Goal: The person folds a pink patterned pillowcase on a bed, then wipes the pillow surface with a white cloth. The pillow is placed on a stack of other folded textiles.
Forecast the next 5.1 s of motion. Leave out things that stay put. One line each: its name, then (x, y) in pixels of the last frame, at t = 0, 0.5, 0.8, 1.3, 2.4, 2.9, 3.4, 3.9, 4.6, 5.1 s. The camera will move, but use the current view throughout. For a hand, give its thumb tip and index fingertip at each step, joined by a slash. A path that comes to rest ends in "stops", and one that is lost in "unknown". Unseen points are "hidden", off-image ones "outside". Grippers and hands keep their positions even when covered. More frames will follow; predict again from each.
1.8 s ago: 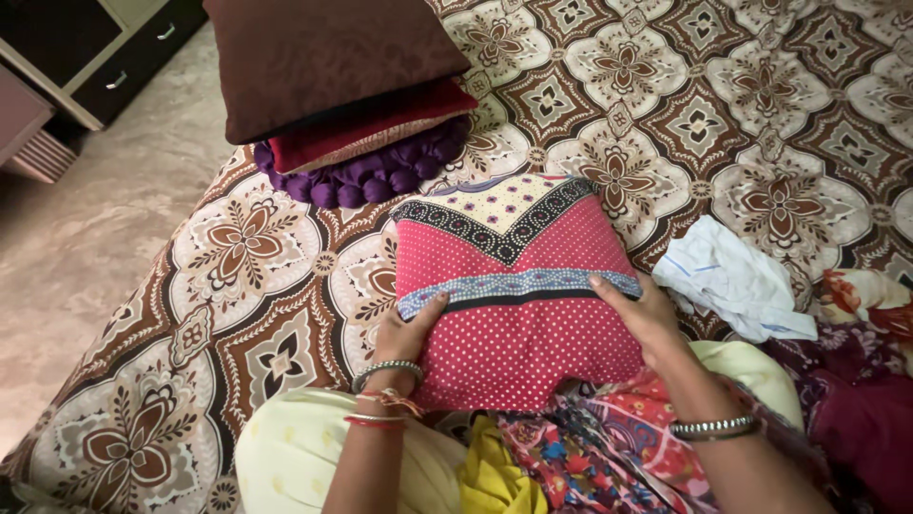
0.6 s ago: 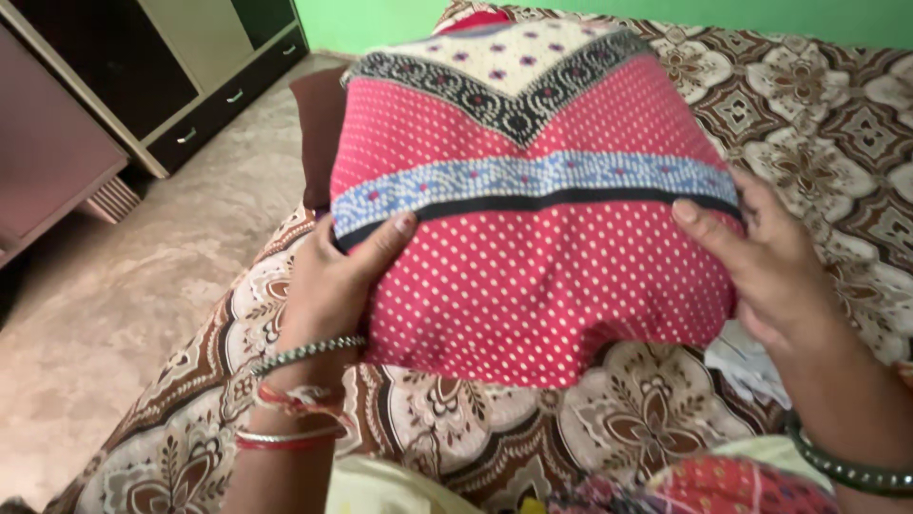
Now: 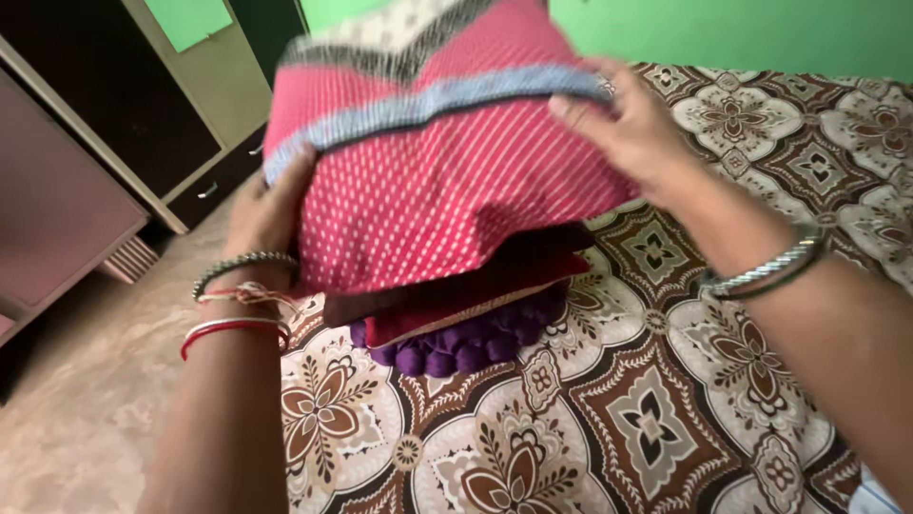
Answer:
square pink polka-dot cushion: (442, 136) (446, 124) (446, 147) (460, 156) (460, 156) (460, 156) (460, 156) (460, 156) hidden hidden
white cloth with blue stripe: (873, 497) hidden hidden hidden (887, 498) (894, 477) outside outside outside outside
left hand: (310, 154)/(311, 161) (367, 158)/(312, 127) (387, 143)/(329, 90) (419, 185)/(375, 141) outside/(751, 439) outside/(885, 480) outside outside outside outside
right hand: (557, 112)/(582, 73) (537, 135)/(560, 77) (508, 124)/(539, 66) (449, 178)/(461, 123) outside/(833, 489) outside outside outside outside outside

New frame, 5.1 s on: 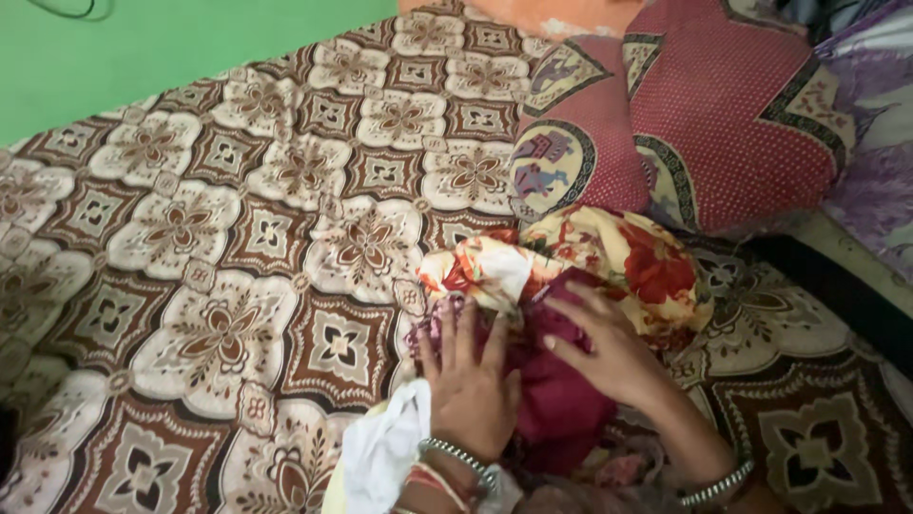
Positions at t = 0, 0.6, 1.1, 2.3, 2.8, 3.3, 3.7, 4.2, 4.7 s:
pink printed bolster pillow: (735, 121) (735, 121) (735, 121) (721, 128) (753, 128) (728, 119) (697, 189) (610, 308) (592, 330)
left hand: (520, 375)/(499, 310) (622, 235)/(612, 163) (636, 232)/(620, 167) (679, 223)/(665, 163) (621, 263)/(613, 217) (601, 265)/(585, 223) (633, 217)/(588, 152) (537, 365)/(520, 282) (526, 364)/(531, 339)
right hand: (548, 342)/(550, 297) (673, 160)/(699, 115) (717, 133)/(815, 92) (747, 157)/(828, 157) (783, 216)/(773, 219) (744, 196)/(753, 180) (547, 355)/(558, 349) (465, 454)/(459, 438) (637, 316)/(654, 298)

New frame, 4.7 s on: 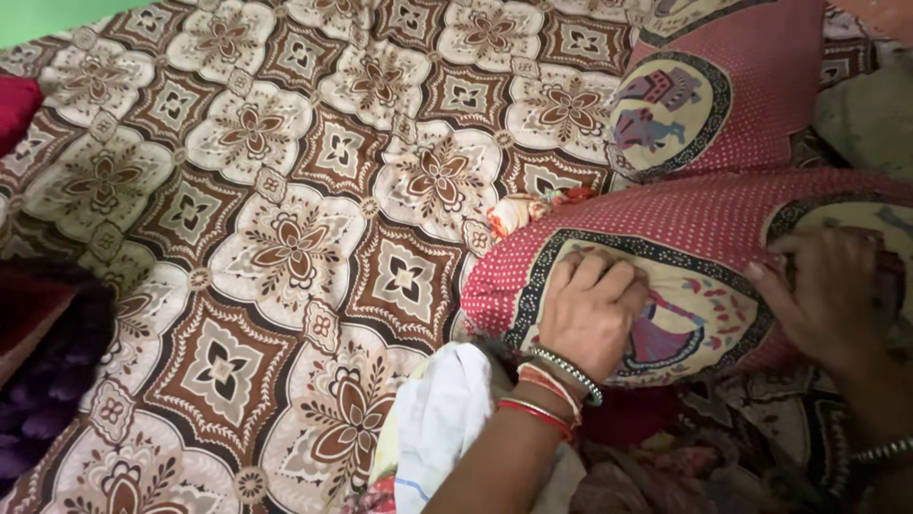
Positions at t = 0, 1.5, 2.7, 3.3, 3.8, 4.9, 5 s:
white cloth with blue stripe: (445, 421) (445, 421) outside (332, 308) (319, 336) outside (126, 434)
pink printed bolster pillow: (699, 278) (196, 494) (229, 486) stops
left hand: (633, 305)/(643, 279) outside outside outside (371, 375)/(346, 312) outside/(68, 492) (227, 393)/(188, 359)
right hand: (751, 270)/(775, 252) outside outside (355, 283)/(348, 265) (399, 355)/(374, 308) (137, 495)/(105, 491) (232, 377)/(197, 366)

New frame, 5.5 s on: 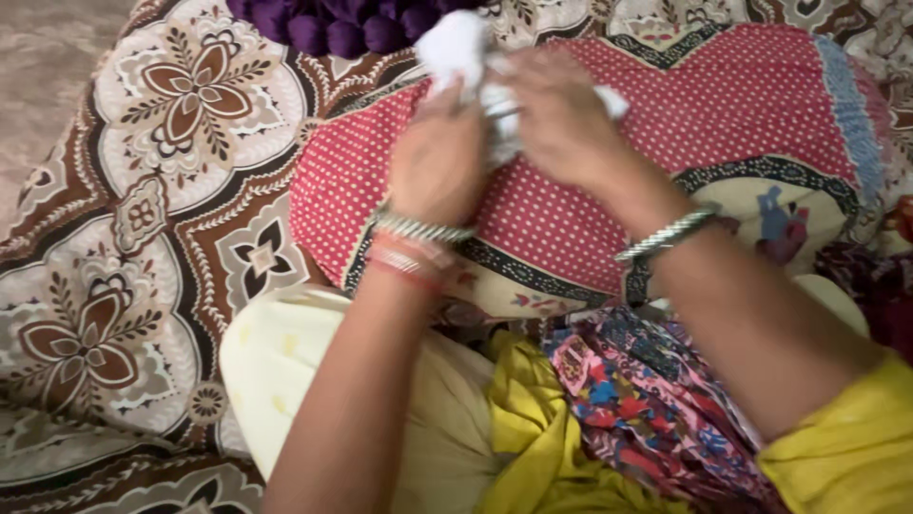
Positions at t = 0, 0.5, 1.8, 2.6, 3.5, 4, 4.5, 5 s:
white cloth with blue stripe: (478, 79) (343, 123) (785, 34) (513, 38) (571, 83) (446, 185) (460, 229) (806, 98)
left hand: (473, 125)/(471, 112) (369, 167)/(343, 128) (817, 60)/(786, 58) (522, 83)/(513, 80) (593, 174)/(593, 110) (447, 252)/(440, 203) (502, 306)/(490, 230) (695, 188)/(701, 121)
right hand: (510, 112)/(492, 93) (380, 149)/(356, 137) (792, 87)/(797, 54) (547, 78)/(527, 55) (624, 146)/(614, 98) (493, 234)/(478, 195) (516, 255)/(498, 220) (843, 129)/(868, 100)

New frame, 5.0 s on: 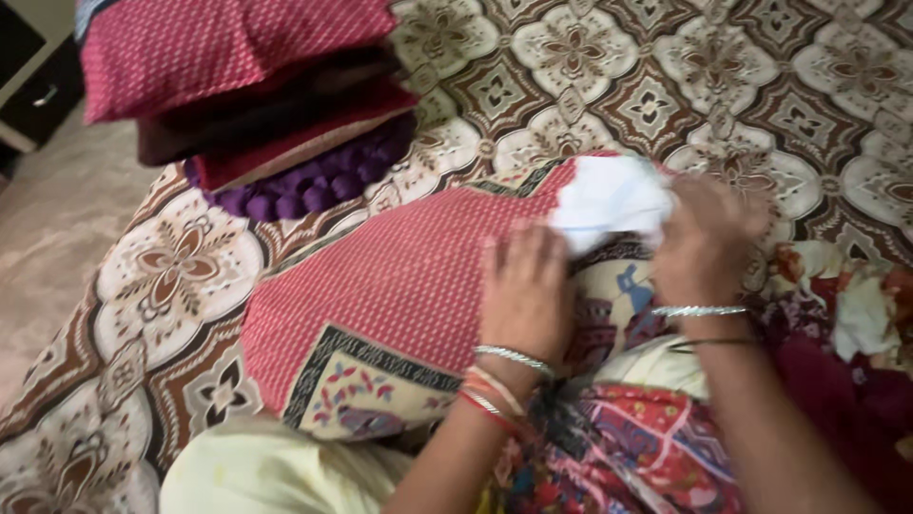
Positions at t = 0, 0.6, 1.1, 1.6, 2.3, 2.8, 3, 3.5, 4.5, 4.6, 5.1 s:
white cloth with blue stripe: (611, 203) (484, 180) (523, 190) (538, 158) (541, 209) (557, 270) (660, 229) (577, 241) (629, 250) (599, 238) (547, 248)
pink printed bolster pillow: (478, 293) (476, 276) (500, 278) (462, 138) (473, 308) stops
left hand: (558, 280)/(548, 226) (415, 194)/(389, 200) (408, 207)/(407, 203) (333, 192)/(314, 202) (406, 361)/(372, 329) (545, 329)/(510, 256) (497, 329)/(432, 274) (509, 331)/(464, 278) (473, 259)/(463, 251) (470, 257)/(459, 252) (461, 258)/(451, 265)
right hand: (659, 216)/(666, 193) (479, 198)/(495, 154) (504, 185)/(544, 198) (514, 156)/(544, 114) (523, 295)/(561, 212) (602, 274)/(594, 261) (713, 235)/(718, 233) (606, 240)/(613, 218) (663, 264)/(707, 211) (595, 286)/(623, 223) (489, 314)/(491, 279)

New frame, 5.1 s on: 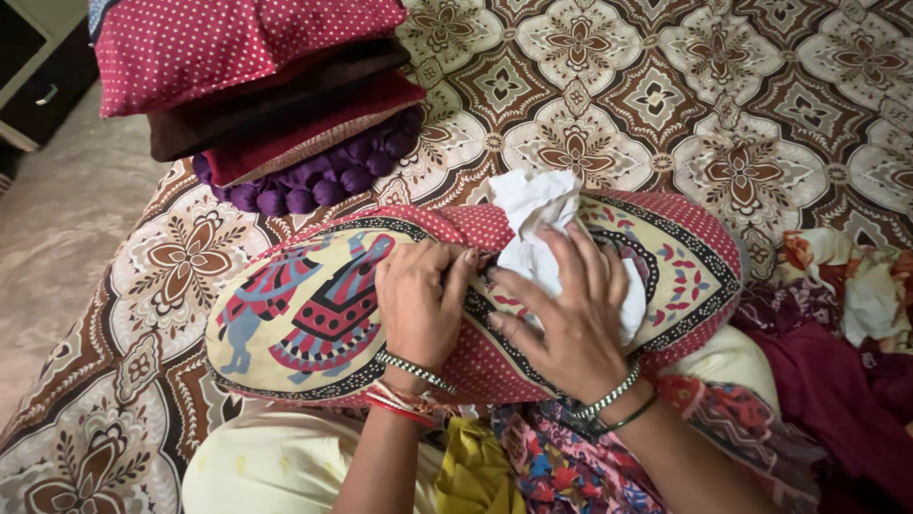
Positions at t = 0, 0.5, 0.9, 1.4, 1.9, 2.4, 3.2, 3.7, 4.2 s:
white cloth with blue stripe: (559, 246) (550, 236) (575, 239) (495, 239) (447, 342) (484, 318) (200, 382) (299, 327) (667, 224)
left hand: (471, 256)/(461, 263) (498, 296)/(486, 255) (484, 280)/(478, 268) (460, 312)/(441, 272) (441, 341)/(392, 298) (465, 320)/(471, 263) (124, 387)/(54, 352) (337, 339)/(262, 303) (690, 292)/(682, 235)
right hand: (500, 313)/(502, 277) (543, 298)/(536, 273) (602, 289)/(604, 239) (522, 299)/(508, 266) (497, 360)/(459, 345) (505, 355)/(492, 281) (229, 405)/(198, 336) (350, 315)/(336, 283) (712, 270)/(710, 261)

